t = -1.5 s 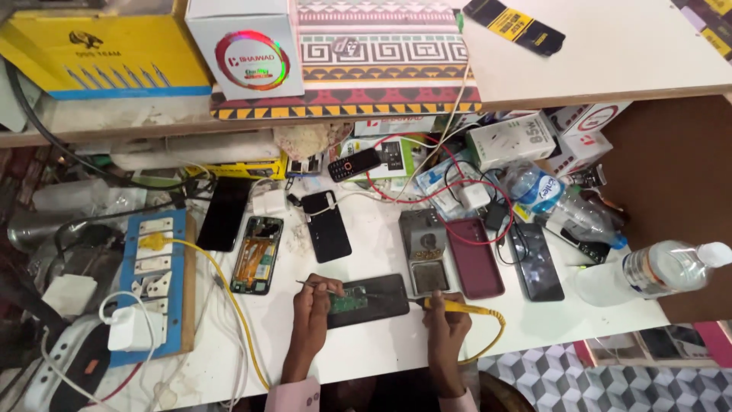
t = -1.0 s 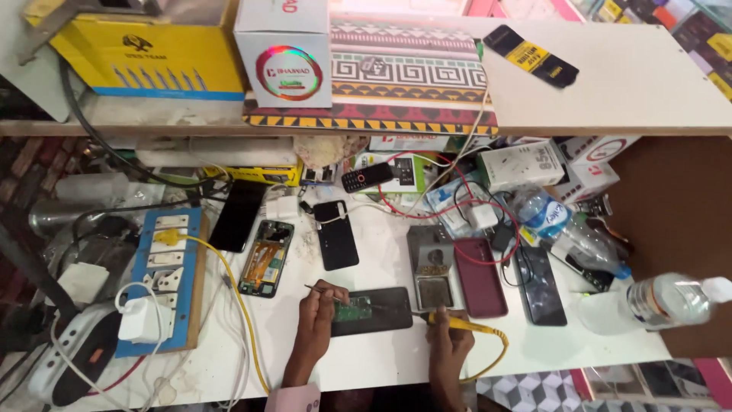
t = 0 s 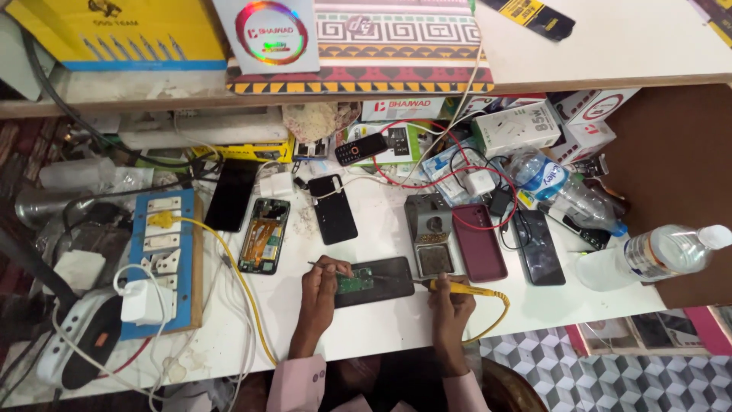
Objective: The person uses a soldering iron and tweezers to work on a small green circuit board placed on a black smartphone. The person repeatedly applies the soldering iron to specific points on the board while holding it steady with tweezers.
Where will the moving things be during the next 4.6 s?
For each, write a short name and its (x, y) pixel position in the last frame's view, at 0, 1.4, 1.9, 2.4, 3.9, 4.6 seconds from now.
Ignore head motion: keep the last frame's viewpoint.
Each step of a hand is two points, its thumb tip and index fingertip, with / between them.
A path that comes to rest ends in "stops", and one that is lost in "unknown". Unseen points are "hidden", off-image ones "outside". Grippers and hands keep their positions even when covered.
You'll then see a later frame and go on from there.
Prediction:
yellow soldering iron: (446, 286) (449, 291) (448, 291) (445, 291) (455, 299) (448, 295)
right hand: (444, 276)/(440, 286) (445, 281)/(441, 292) (445, 280)/(440, 291) (444, 282)/(438, 292) (458, 285)/(456, 295) (449, 283)/(449, 294)

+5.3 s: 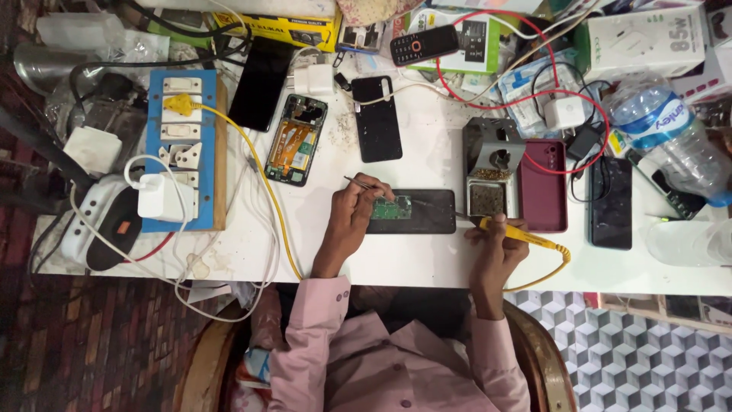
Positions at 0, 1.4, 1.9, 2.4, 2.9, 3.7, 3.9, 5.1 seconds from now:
yellow soldering iron: (496, 227) (494, 227) (498, 235) (495, 232) (494, 228) (492, 231) (495, 232) (512, 240)
right hand: (501, 214)/(496, 225) (494, 216)/(488, 222) (502, 225)/(498, 228) (500, 220)/(494, 231) (496, 216)/(491, 228) (496, 220)/(492, 233) (501, 222)/(495, 231) (516, 235)/(511, 233)

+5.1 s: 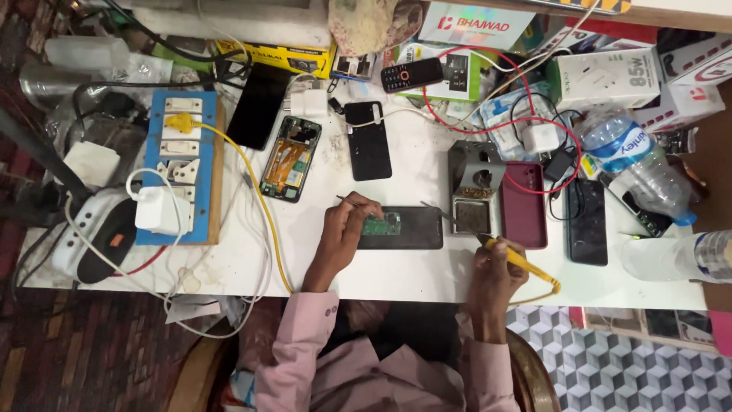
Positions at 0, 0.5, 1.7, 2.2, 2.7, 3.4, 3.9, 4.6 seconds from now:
yellow soldering iron: (499, 248) (490, 242) (484, 237) (485, 233) (488, 239) (486, 238) (496, 243) (485, 242)
right hand: (503, 243)/(497, 243) (501, 232)/(490, 236) (491, 228)/(481, 237) (492, 229)/(485, 233) (495, 230)/(486, 235) (491, 229)/(484, 236) (512, 234)/(495, 240) (491, 234)/(490, 233)

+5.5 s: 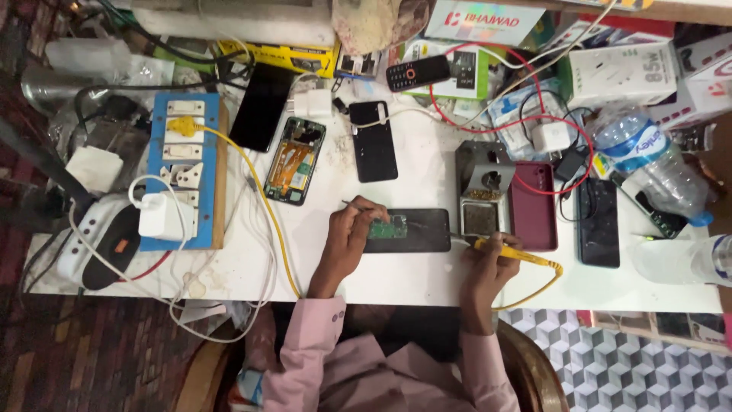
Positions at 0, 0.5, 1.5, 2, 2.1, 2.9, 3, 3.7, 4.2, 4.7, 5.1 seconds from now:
right hand: (499, 234)/(496, 236) (501, 238)/(497, 241) (496, 235)/(491, 239) (496, 235)/(489, 241) (496, 236)/(491, 242) (497, 238)/(491, 244) (502, 240)/(496, 244) (522, 244)/(496, 251) (515, 246)/(495, 255) (518, 244)/(496, 255) (511, 243)/(498, 253)

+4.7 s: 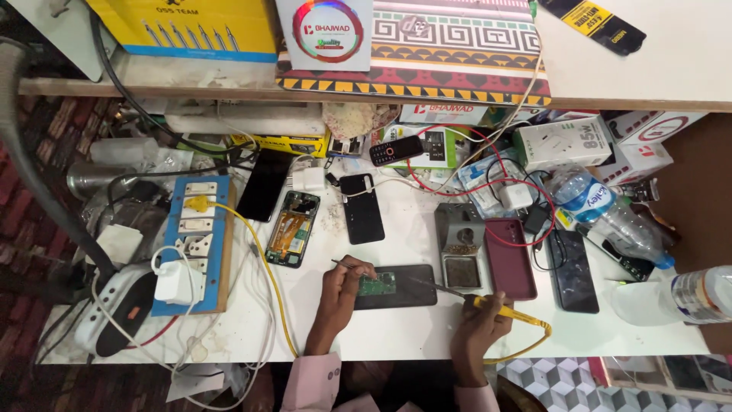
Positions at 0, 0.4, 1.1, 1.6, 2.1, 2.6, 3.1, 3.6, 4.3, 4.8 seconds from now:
right hand: (502, 293)/(484, 305) (496, 292)/(487, 304) (501, 300)/(491, 295) (488, 292)/(479, 301) (480, 288)/(473, 300) stops

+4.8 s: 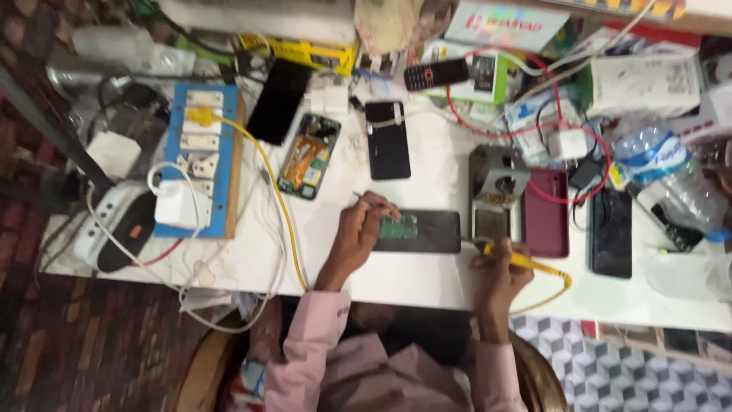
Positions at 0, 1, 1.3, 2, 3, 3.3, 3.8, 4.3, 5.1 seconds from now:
yellow soldering iron: (501, 254) (501, 251) (502, 251) (502, 252) (514, 260) (517, 259) (516, 262) (507, 255) (503, 257)
right hand: (507, 241)/(500, 246) (506, 237)/(497, 245) (508, 237)/(499, 246) (508, 240)/(499, 248) (533, 252)/(512, 254) (537, 257)/(509, 255) (535, 251)/(512, 257) (518, 244)/(505, 255) (513, 244)/(503, 253)

